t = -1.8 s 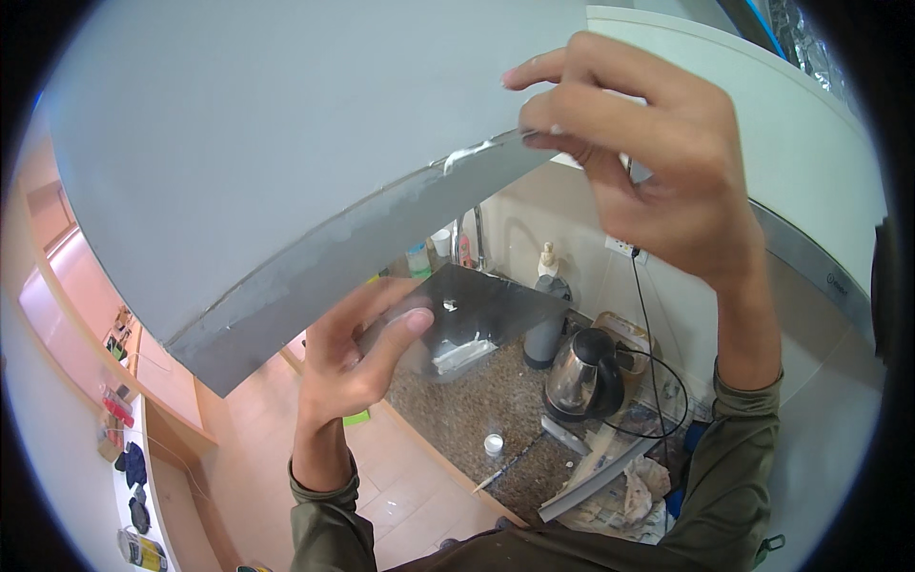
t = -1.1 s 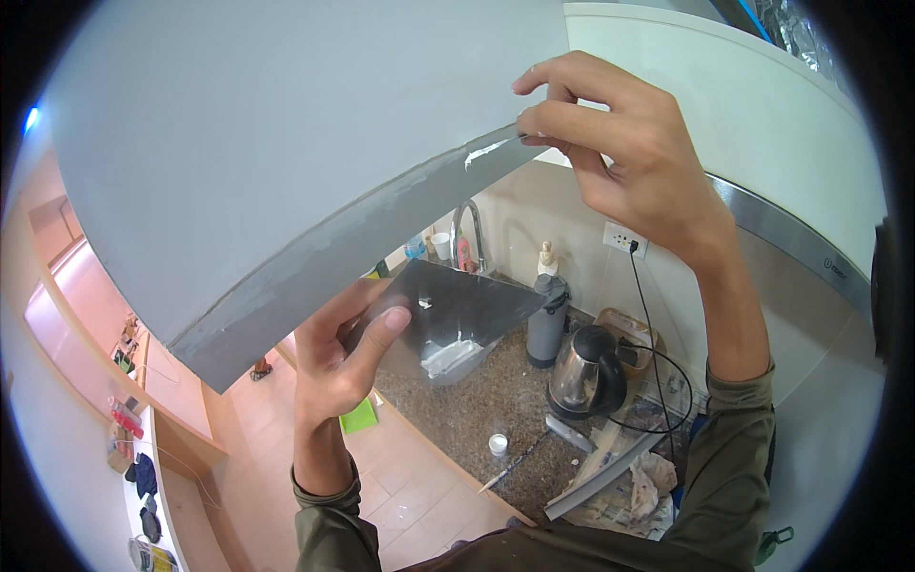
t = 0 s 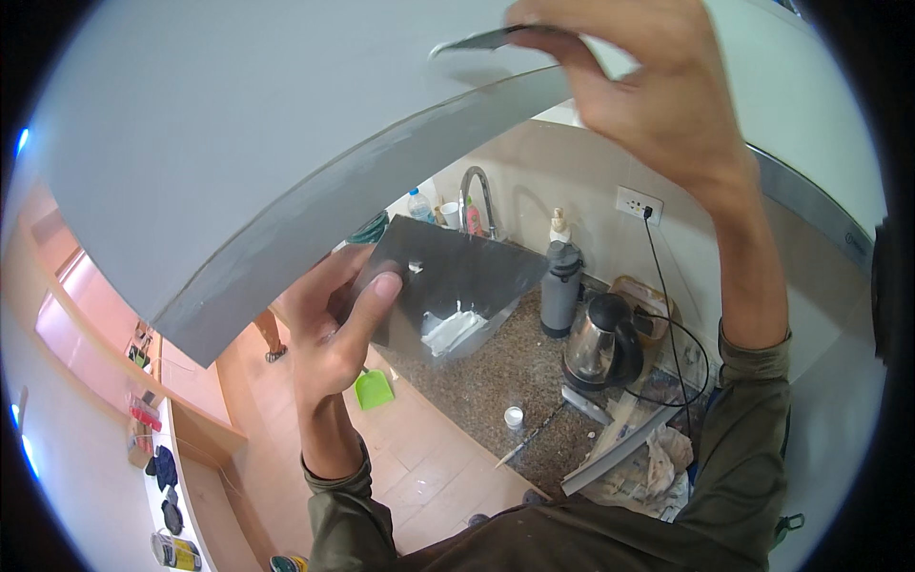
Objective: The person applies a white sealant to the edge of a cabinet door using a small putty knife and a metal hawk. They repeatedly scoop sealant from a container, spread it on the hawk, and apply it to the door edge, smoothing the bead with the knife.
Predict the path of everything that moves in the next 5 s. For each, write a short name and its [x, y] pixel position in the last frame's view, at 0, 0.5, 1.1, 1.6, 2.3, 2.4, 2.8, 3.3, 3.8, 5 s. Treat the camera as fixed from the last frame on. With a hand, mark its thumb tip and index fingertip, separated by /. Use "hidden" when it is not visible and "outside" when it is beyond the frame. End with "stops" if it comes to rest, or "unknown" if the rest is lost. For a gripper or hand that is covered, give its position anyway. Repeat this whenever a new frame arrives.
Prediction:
flat metal hawk plate: [446, 290] [453, 331] [431, 350] [467, 379] [464, 391] [472, 395] [458, 392] [450, 401] [450, 395] [516, 216]
small dark putty knife: [486, 39] [528, 361] [536, 376] [520, 380] [519, 401] [503, 401] [509, 425] [511, 416] [512, 427] [527, 73]
left hand: [388, 279]/[380, 251] [412, 331]/[424, 314] [388, 347]/[399, 325] [427, 362]/[437, 348] [426, 374]/[432, 360] [436, 379]/[439, 365] [428, 381]/[430, 369] [414, 388]/[417, 372] [410, 388]/[404, 376] [484, 230]/[481, 207]
right hand: [561, 52]/[536, 37] [537, 358]/[532, 338] [559, 375]/[556, 358] [548, 391]/[533, 381] [544, 404]/[525, 399] [535, 397]/[515, 394] [537, 414]/[518, 411] [540, 418]/[515, 414] [537, 417]/[520, 414] [560, 70]/[539, 49]

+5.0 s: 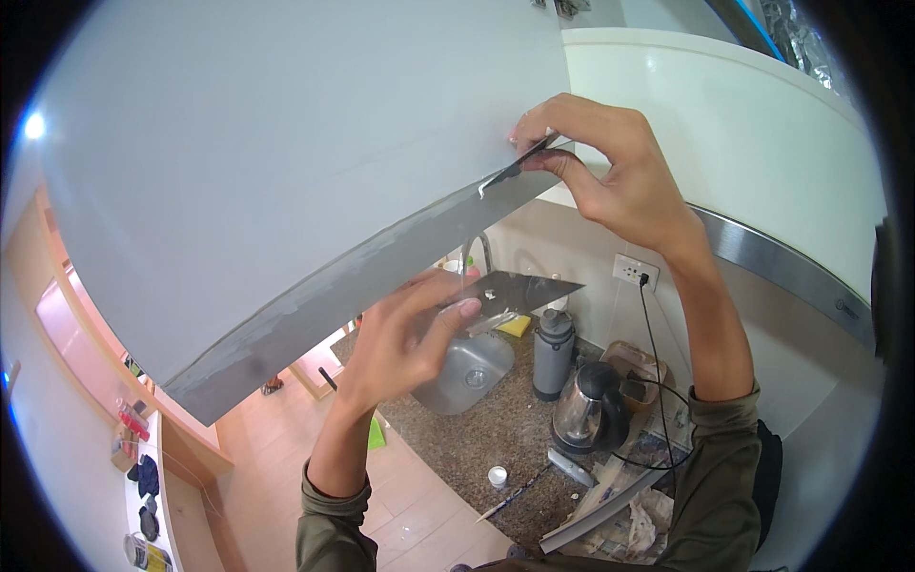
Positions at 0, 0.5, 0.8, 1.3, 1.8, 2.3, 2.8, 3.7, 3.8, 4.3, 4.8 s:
flat metal hawk plate: [500, 299] [489, 288] [495, 291] [487, 288] [487, 291] [481, 286] [483, 286] stops
small dark putty knife: [518, 162] [529, 104] [544, 161] [559, 123] [546, 131] [567, 143] [553, 162] [528, 154] [525, 127] [520, 122] [507, 170]
left hand: [469, 310]/[468, 287] [453, 295]/[448, 271] [461, 294]/[454, 278] [453, 289]/[444, 269] [451, 290]/[442, 268] [443, 283]/[429, 257] [447, 280]/[431, 250] stops
right hand: [551, 157]/[529, 138] [573, 113]/[544, 95] [574, 152]/[554, 134] [600, 129]/[564, 109] [585, 129]/[555, 109] [595, 145]/[579, 122] [597, 158]/[571, 135] [557, 142]/[541, 131] [560, 121]/[546, 111] [553, 124]/[542, 117] [550, 152]/[537, 144]

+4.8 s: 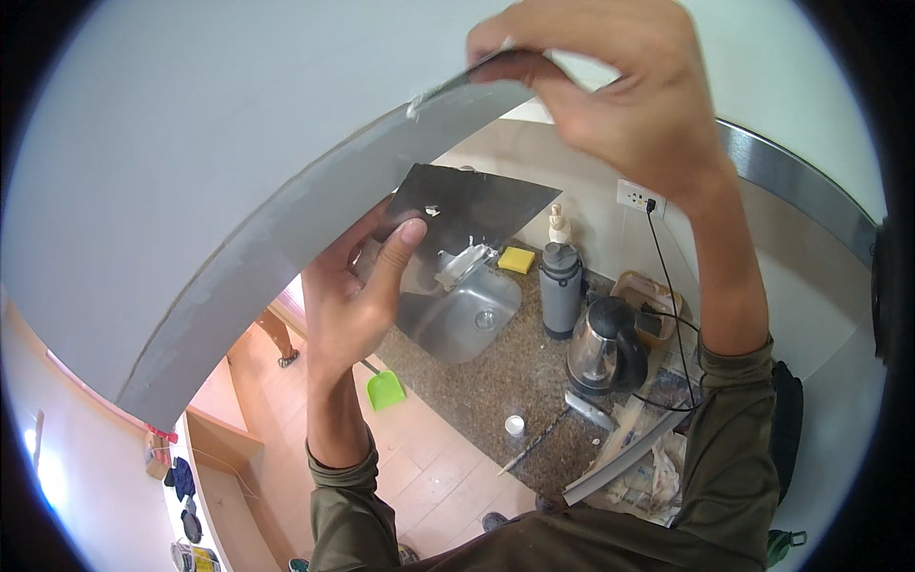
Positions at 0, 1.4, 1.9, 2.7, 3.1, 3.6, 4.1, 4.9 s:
flat metal hawk plate: [463, 225] [458, 228] [457, 225] [451, 310] [441, 359] [346, 407] [343, 355] [405, 337]
small dark putty knife: [455, 82] [430, 112] [420, 132] [580, 218] [583, 190] [235, 231] [195, 64] [517, 362]
left hand: [416, 227]/[392, 198] [414, 226]/[392, 196] [411, 227]/[391, 188] [415, 293]/[418, 275] [410, 356]/[416, 337] [332, 408]/[330, 405] [306, 375]/[303, 359] [356, 333]/[364, 309]
right hand: [508, 52]/[487, 43] [501, 82]/[463, 74] [508, 113]/[467, 100] [594, 227]/[591, 173] [573, 206]/[571, 163] [270, 185]/[224, 187] [231, 64]/[205, 56] [528, 349]/[521, 331]

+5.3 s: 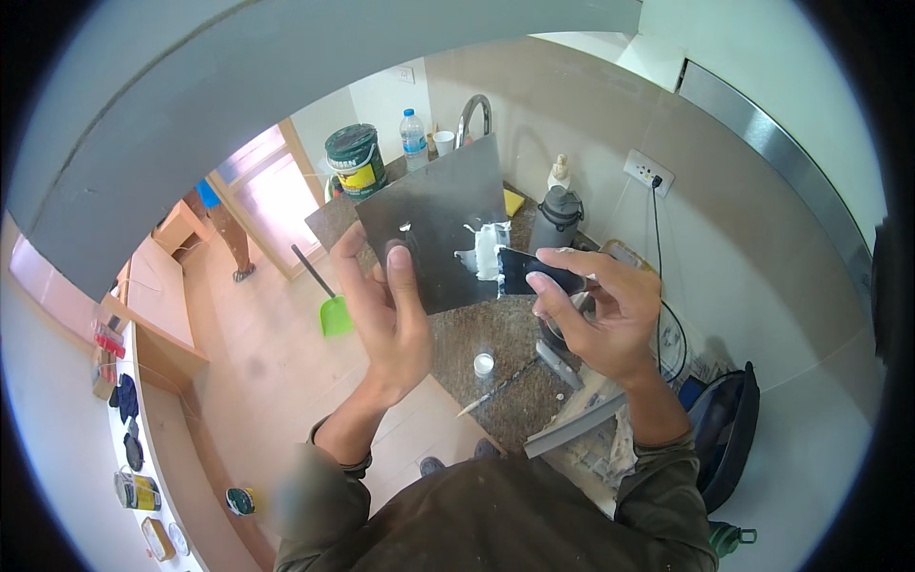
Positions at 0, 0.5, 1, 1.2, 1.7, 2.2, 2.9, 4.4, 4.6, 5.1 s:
flat metal hawk plate: [439, 232] [432, 236] [589, 122] [588, 114] [585, 111] [574, 113] [558, 112] [556, 101] [552, 105] [551, 108]
small dark putty knife: [532, 272] [637, 187] [656, 8] [654, 7] outside outside outside outside outside outside
left hand: [397, 254]/[375, 222] [384, 253]/[383, 226] [536, 102]/[541, 85] [536, 92]/[539, 73] [535, 82]/[551, 59] [518, 84]/[524, 51] [502, 82]/[496, 58] [504, 73]/[503, 45] [499, 75]/[496, 51] [501, 74]/[493, 56]
right hand: [541, 281]/[543, 254] [642, 197]/[655, 166] [682, 14]/outside [677, 8]/outside outside [675, 5]/outside outside outside [690, 4]/outside [689, 11]/[679, 4]

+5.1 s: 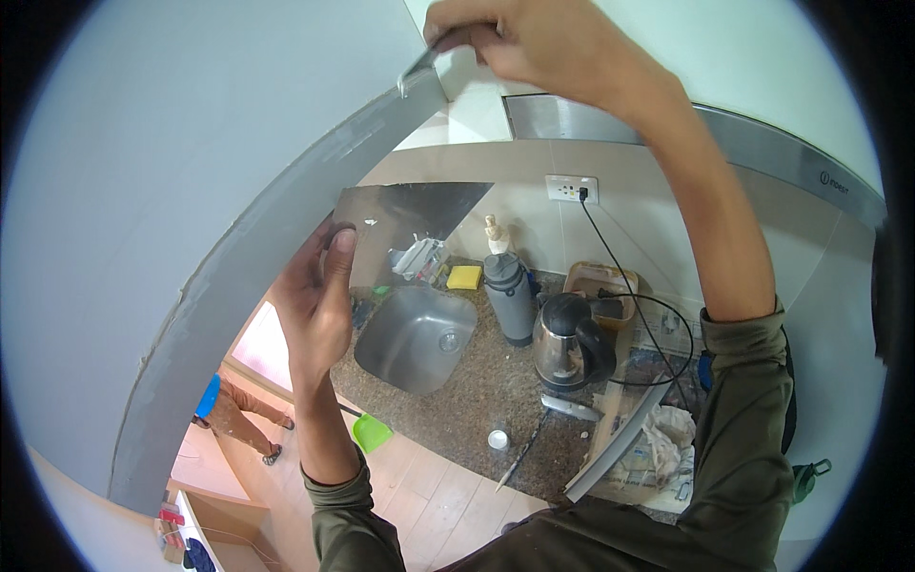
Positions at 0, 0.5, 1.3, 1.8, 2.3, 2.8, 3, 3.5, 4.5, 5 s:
flat metal hawk plate: [405, 233] [400, 233] [401, 234] [425, 330] [411, 382] [429, 345] [423, 308] [412, 299] stops
small dark putty knife: [423, 61] [417, 38] [392, 80] [513, 307] [535, 365] [438, 115] [395, 124] [409, 41] [431, 32] [465, 78]
left hand: [343, 235]/[336, 213] [341, 236]/[337, 213] [342, 235]/[337, 211] [379, 336]/[381, 316] [380, 388]/[384, 366] [387, 328]/[338, 268] [371, 282]/[336, 247] [357, 267]/[349, 264] [351, 271]/[348, 268] [358, 267]/[355, 268]
right hand: [468, 43]/[456, 44] [464, 24]/[440, 21] [441, 35]/[424, 42] [522, 300]/[519, 287] [539, 355]/[543, 353] [463, 120]/[447, 100] [429, 107]/[405, 95] [463, 41]/[419, 27] [468, 23]/[455, 12] [470, 77]/[466, 59]

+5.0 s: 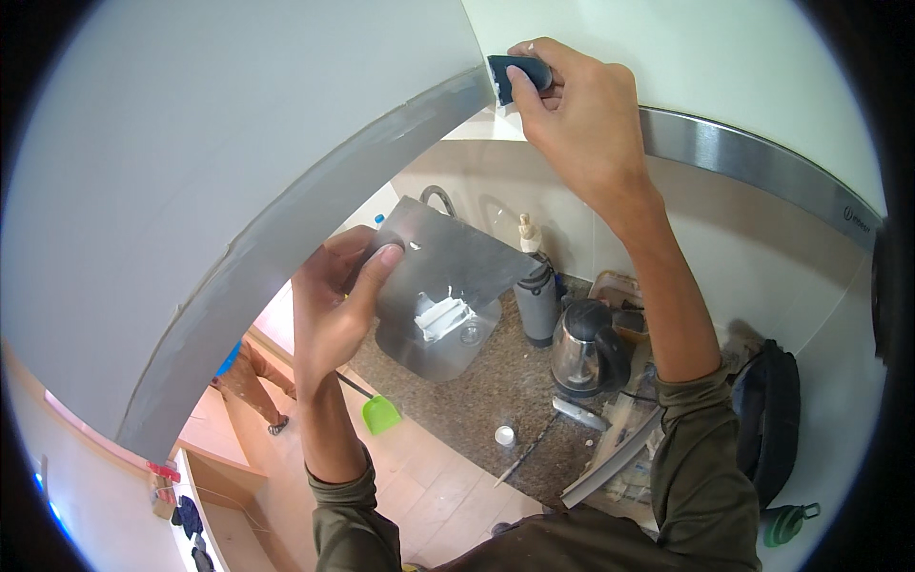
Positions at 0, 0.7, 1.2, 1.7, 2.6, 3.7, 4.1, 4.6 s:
flat metal hawk plate: [442, 286] [449, 287] [444, 293] [438, 294] [386, 356] [352, 435] [350, 403] [336, 390]
small dark putty knife: [515, 77] [489, 81] [441, 102] [338, 162] [113, 455] [239, 299] [181, 278] [201, 282]
left hand: [396, 246]/[392, 247] [406, 245]/[395, 235] [410, 248]/[392, 223] [413, 248]/[401, 212] [377, 310]/[375, 235] [318, 430]/[312, 420] [309, 382]/[295, 364] [291, 372]/[278, 349]
right hand: [520, 78]/[517, 60] [488, 80]/[488, 61] [441, 99]/[441, 94] [334, 172]/[339, 132] [138, 480]/[112, 454] [303, 256]/[232, 279] [216, 219]/[163, 253] [234, 207]/[176, 246]

